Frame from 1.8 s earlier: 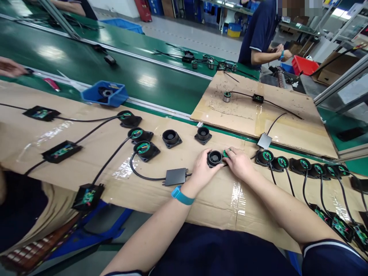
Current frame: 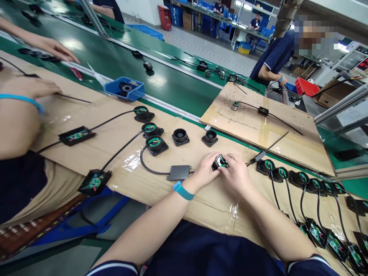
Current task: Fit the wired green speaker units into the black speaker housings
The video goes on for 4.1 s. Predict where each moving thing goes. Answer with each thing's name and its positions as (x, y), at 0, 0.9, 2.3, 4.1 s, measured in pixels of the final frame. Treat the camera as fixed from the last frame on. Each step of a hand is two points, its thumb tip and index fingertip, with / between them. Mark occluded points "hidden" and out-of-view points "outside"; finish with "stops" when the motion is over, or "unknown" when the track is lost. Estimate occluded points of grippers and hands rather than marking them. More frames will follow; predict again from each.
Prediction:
wired green speaker unit: (221, 161) (222, 159) (218, 152) hidden
black speaker housing: (217, 164) (220, 162) (222, 155) hidden
left hand: (219, 167)/(223, 154) (221, 171)/(219, 147) (218, 158)/(210, 146) unknown
right hand: (221, 166)/(221, 155) (217, 164)/(217, 153) (253, 162)/(249, 154) (236, 113)/(234, 105)

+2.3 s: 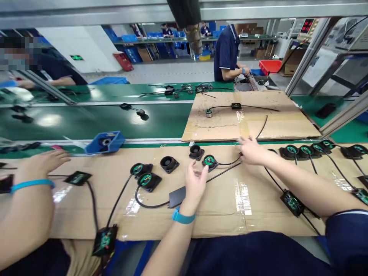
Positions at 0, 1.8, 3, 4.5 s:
wired green speaker unit: (209, 161) hidden (112, 164) (112, 164)
black speaker housing: (209, 163) hidden (118, 167) (118, 167)
wired green speaker unit: (209, 113) (208, 114) (214, 131) (204, 162)
black speaker housing: (196, 152) (196, 152) (211, 164) (203, 166)
right hand: (241, 157)/(235, 151) (211, 119)/(207, 113) (214, 132)/(217, 131) (211, 171)/(211, 161)

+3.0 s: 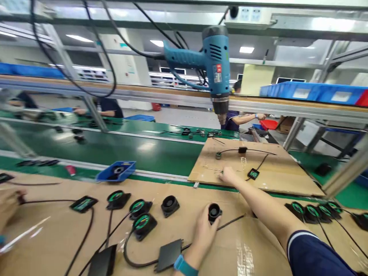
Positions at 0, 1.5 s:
wired green speaker unit: (221, 175) (210, 208)
black speaker housing: (214, 212) (207, 214)
right hand: (221, 176)/(224, 175) (215, 222)/(216, 208)

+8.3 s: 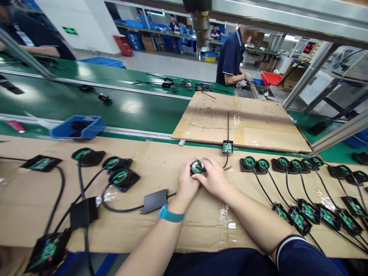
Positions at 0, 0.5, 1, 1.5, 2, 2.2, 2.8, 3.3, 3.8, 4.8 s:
wired green speaker unit: (198, 166) (207, 158) (199, 164) (193, 164) (154, 148) (149, 147) (139, 151) (138, 152) (138, 161) (88, 174)
black speaker housing: (197, 169) (199, 160) (199, 166) (194, 165) (155, 150) (153, 150) (147, 152) (142, 155) (147, 160) (113, 171)
assembled wired speaker in black housing: (123, 179) (123, 179) (123, 179) (123, 179) (123, 179) (124, 179) (122, 179) (127, 175) (123, 177) (46, 177)
left hand: (198, 172)/(196, 161) (201, 180)/(186, 156) (186, 167)/(183, 159) (196, 166)/(193, 163) (163, 176)/(159, 173) (175, 212)/(165, 191) (128, 243)/(126, 237) (52, 261)/(73, 237) (50, 261)/(71, 241) (143, 224)/(134, 210)
right hand: (194, 175)/(196, 162) (199, 167)/(200, 158) (197, 170)/(198, 166) (213, 158)/(217, 152) (185, 199)/(188, 184) (185, 204)/(187, 193) (178, 226)/(180, 214) (151, 165)/(148, 150) (148, 166)/(147, 154) (114, 171)/(124, 165)

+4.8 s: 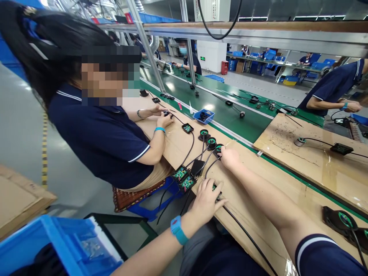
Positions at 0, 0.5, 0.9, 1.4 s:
wired green speaker unit: (220, 150) (216, 142) (215, 142) (226, 146)
black speaker housing: (219, 153) (217, 145) (218, 145) (226, 148)
left hand: (226, 200)/(223, 186) (203, 177)/(206, 177) (197, 179)/(193, 168) (198, 155)/(194, 156)
right hand: (218, 153)/(222, 152) (218, 144)/(220, 141) (223, 151)/(222, 143) (198, 177)/(200, 167)

